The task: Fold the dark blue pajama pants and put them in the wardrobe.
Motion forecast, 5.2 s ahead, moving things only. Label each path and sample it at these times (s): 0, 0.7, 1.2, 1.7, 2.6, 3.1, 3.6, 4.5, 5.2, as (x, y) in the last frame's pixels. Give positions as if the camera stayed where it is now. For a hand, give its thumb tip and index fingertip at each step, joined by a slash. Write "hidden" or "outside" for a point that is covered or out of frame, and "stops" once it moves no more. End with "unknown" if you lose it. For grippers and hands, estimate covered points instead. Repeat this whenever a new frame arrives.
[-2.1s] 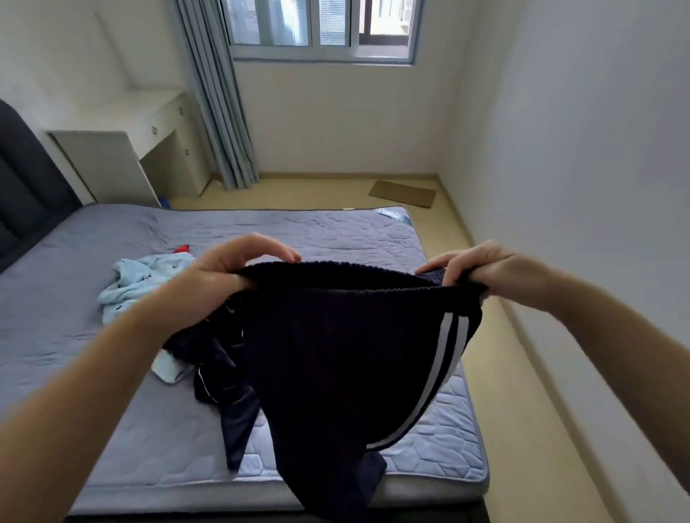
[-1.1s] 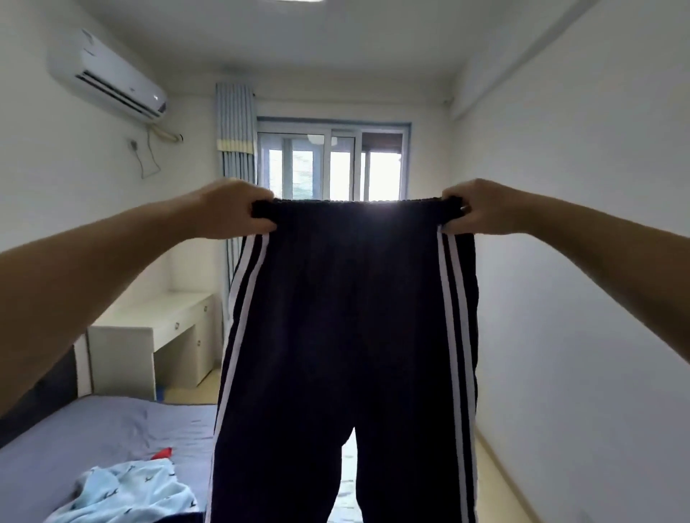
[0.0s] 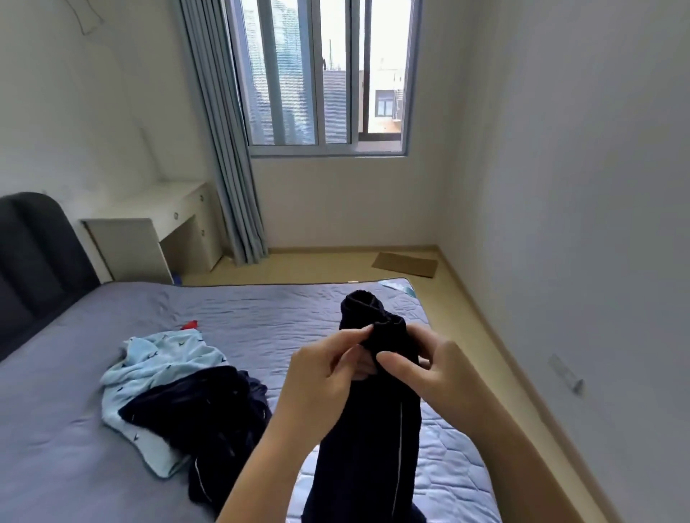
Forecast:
navy pants with white side stripes: (367, 431) (388, 435) (412, 441) (382, 409) (355, 336) (386, 300) (374, 288) (361, 192) (353, 217)
left hand: (353, 348)/(379, 327) (346, 368)/(354, 319) (370, 376)/(388, 344) (334, 294)/(341, 300) (305, 217)/(318, 212) (349, 251)/(330, 208) (304, 194)/(321, 192) (284, 15)/(274, 9) (326, 117)/(326, 104)
right hand: (379, 353)/(373, 338) (423, 351)/(409, 352) (440, 341)/(419, 338) (448, 329)/(395, 302) (433, 231)/(415, 232) (443, 191)/(426, 190) (439, 223)/(445, 216) (412, 24)/outside (382, 119)/(381, 111)

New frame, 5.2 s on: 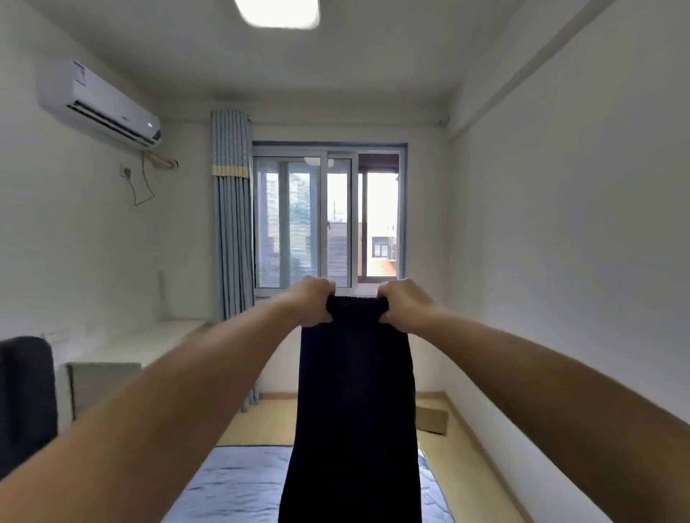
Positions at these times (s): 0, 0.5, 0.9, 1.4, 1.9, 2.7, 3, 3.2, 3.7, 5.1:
navy pants with white side stripes: (354, 415) (329, 404) outside outside outside outside outside outside outside outside
left hand: (328, 313)/(328, 300) (309, 321)/(308, 306) outside unknown
right hand: (381, 314)/(379, 305) (367, 320)/(366, 306) outside unknown

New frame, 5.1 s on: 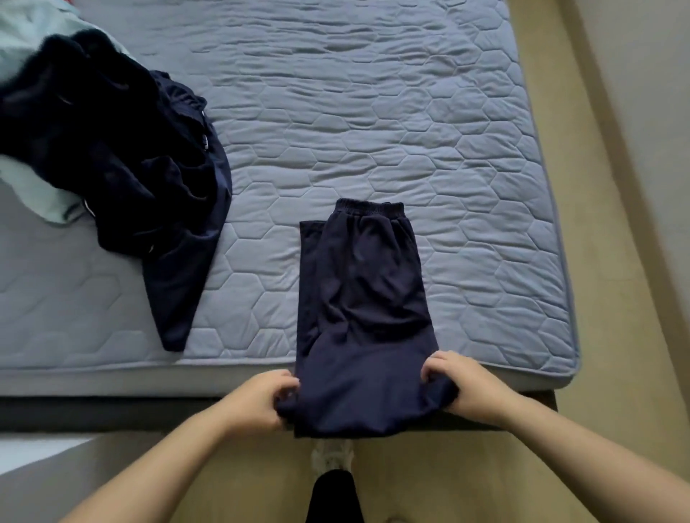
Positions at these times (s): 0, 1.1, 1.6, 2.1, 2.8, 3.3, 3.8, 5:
navy pants with white side stripes: (364, 324) (361, 333) (363, 312) (358, 316) (360, 347) (359, 341) (367, 378) (358, 281)
left hand: (290, 416)/(297, 403) (317, 335)/(310, 328) (336, 263)/(332, 261) (318, 266)/(311, 270) (320, 442)/(321, 444) (325, 424)/(296, 429) (317, 483)/(312, 487) (329, 274)/(322, 289)
right hand: (438, 395)/(423, 382) (405, 336)/(413, 308) (396, 267)/(403, 266) (383, 272)/(395, 265) (420, 448)/(413, 441) (406, 431)/(424, 413) (436, 468)/(437, 461) (398, 285)/(396, 296)

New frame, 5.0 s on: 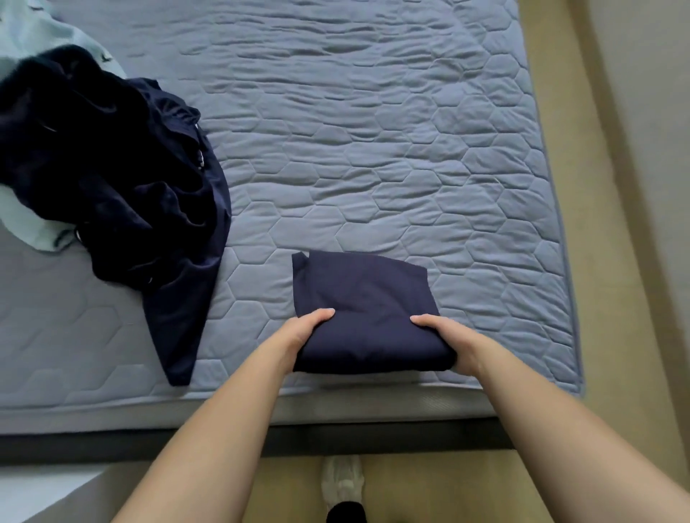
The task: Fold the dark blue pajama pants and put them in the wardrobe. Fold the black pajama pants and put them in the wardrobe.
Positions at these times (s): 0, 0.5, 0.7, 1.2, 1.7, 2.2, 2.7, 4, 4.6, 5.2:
navy pants with white side stripes: (367, 315) (410, 471) outside hidden hidden hidden hidden hidden hidden hidden
left hand: (337, 310)/(329, 321) (319, 512)/(298, 463) unknown
right hand: (407, 320)/(405, 329) (567, 492)/(500, 460) unknown

